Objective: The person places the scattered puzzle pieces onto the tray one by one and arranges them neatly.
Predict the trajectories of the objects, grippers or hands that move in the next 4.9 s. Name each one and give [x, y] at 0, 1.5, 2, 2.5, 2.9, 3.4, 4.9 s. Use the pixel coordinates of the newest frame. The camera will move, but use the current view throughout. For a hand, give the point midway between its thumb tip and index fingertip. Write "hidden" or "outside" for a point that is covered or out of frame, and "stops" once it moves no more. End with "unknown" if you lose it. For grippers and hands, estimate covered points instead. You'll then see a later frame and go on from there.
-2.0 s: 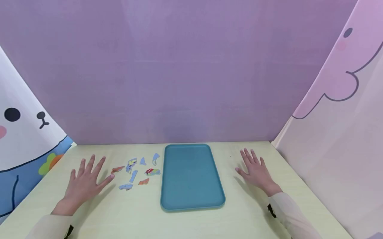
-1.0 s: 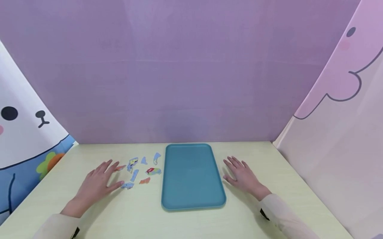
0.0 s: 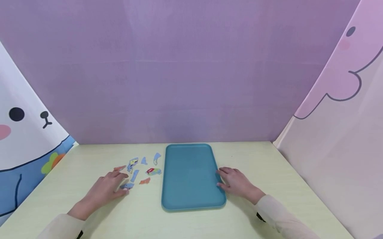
light blue notched puzzle piece: [127, 186] [128, 186] [129, 186] [136, 181] [145, 178] [155, 174] [176, 155]
left hand: [126, 185] [128, 187] [129, 187] [137, 183] [145, 179] [156, 175] [175, 155]

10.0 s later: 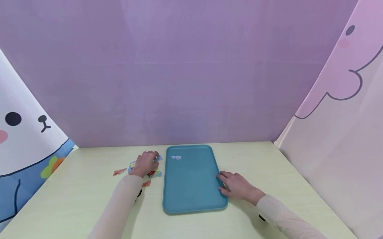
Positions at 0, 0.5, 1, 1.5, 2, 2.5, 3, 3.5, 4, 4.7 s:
light blue curved puzzle piece: [159, 158] [159, 158] [159, 159] [158, 159] [162, 158] [169, 157] [177, 157] [187, 157] [192, 155] [195, 153]
left hand: [157, 160] [157, 160] [156, 159] [155, 160] [159, 159] [165, 158] [173, 158] [183, 157] [189, 156] [192, 153]

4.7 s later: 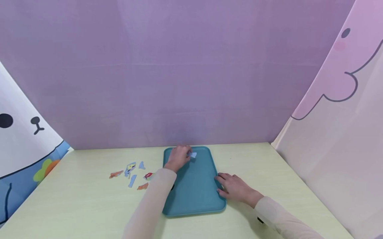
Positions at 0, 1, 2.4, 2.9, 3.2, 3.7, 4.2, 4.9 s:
left hand: [190, 155] [192, 157] [186, 152] [179, 155] [174, 158] [166, 163] [158, 173] [151, 177]

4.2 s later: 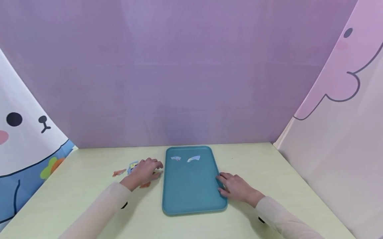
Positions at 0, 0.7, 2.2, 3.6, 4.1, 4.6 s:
red, yellow and blue puzzle piece: hidden [155, 174] [155, 172] [176, 167] stops
left hand: [160, 172] [153, 176] [154, 173] [174, 168] stops

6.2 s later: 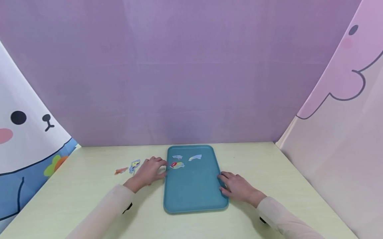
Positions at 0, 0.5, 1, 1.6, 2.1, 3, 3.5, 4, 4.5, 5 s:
small orange puzzle piece: [146, 183] [146, 183] [146, 183] [147, 182] [147, 182] [148, 181] [153, 177] [165, 176] [177, 174] [185, 171]
left hand: [166, 170] [153, 176] [148, 181] [147, 184] [148, 183] [148, 183] [154, 179] [165, 177] [177, 176] [186, 172]

